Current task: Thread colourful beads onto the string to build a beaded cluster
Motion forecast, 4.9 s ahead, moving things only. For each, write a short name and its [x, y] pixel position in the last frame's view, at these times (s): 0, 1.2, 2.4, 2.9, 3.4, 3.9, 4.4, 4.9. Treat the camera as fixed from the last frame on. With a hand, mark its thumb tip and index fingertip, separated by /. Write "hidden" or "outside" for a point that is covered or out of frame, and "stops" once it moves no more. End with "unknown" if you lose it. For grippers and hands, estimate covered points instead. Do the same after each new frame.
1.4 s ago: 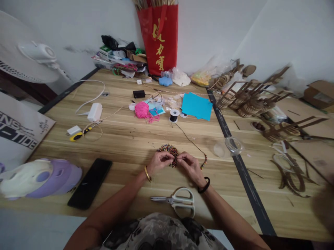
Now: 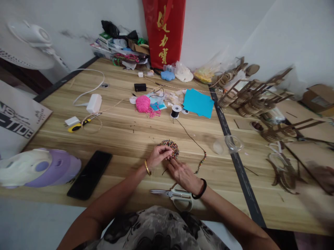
white-handled scissors: [175, 195] [175, 195] [184, 191] [186, 164] [182, 162] stops
right hand: [171, 169]/[169, 171] [175, 159]/[175, 161] [194, 195]/[181, 186] [184, 177]/[182, 155] [180, 175]/[180, 155] [181, 171]/[179, 157] stops

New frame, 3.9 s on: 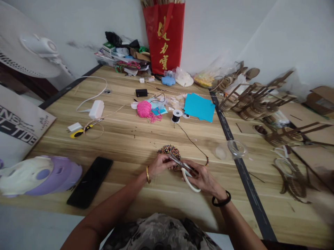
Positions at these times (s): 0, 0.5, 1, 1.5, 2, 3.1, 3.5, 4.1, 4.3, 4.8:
white-handled scissors: [184, 169] [184, 168] [185, 169] [184, 168] [185, 168] [187, 167] [183, 190] [190, 181] [191, 169] [187, 168]
right hand: [183, 178]/[180, 164] [184, 177]/[180, 163] [184, 177]/[181, 164] [185, 176]/[181, 165] [185, 174]/[180, 165] [186, 173]/[182, 163] [189, 195]/[177, 187] [189, 187]/[184, 176] [188, 175]/[187, 165] [184, 175]/[184, 164]

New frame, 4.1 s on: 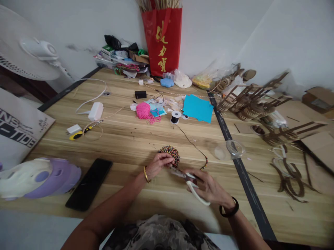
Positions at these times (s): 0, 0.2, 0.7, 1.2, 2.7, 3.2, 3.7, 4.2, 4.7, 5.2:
white-handled scissors: [189, 181] [190, 169] [187, 168] [186, 168] [193, 175] [179, 196] [179, 193] stops
right hand: [188, 187]/[183, 176] [187, 175]/[186, 165] [184, 175]/[183, 165] [183, 175]/[182, 165] [192, 180]/[186, 170] [183, 200]/[176, 191] [183, 169]/[182, 169] [181, 163]/[182, 164] [162, 141]/[161, 142] [171, 144]/[170, 140]

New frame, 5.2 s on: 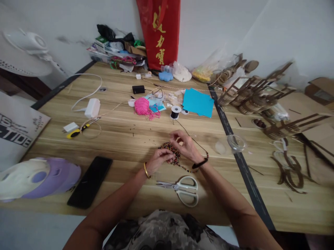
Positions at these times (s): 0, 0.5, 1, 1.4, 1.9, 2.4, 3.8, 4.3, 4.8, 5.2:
right hand: [171, 140]/[170, 136] [176, 161]/[176, 155] [180, 163]/[181, 165] [186, 169]/[186, 169] [187, 162]/[186, 164] [187, 159]/[186, 159] [179, 162]/[178, 162] stops

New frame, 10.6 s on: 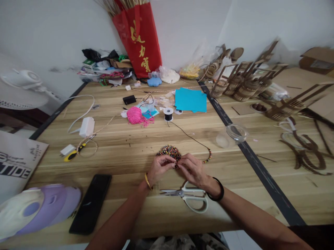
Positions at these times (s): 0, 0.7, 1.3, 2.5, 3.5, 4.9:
left hand: [177, 166]/[176, 163] [177, 166]/[176, 164] [177, 167]/[176, 164] [177, 165]/[175, 163] [177, 166]/[175, 166] [170, 161]/[169, 161]

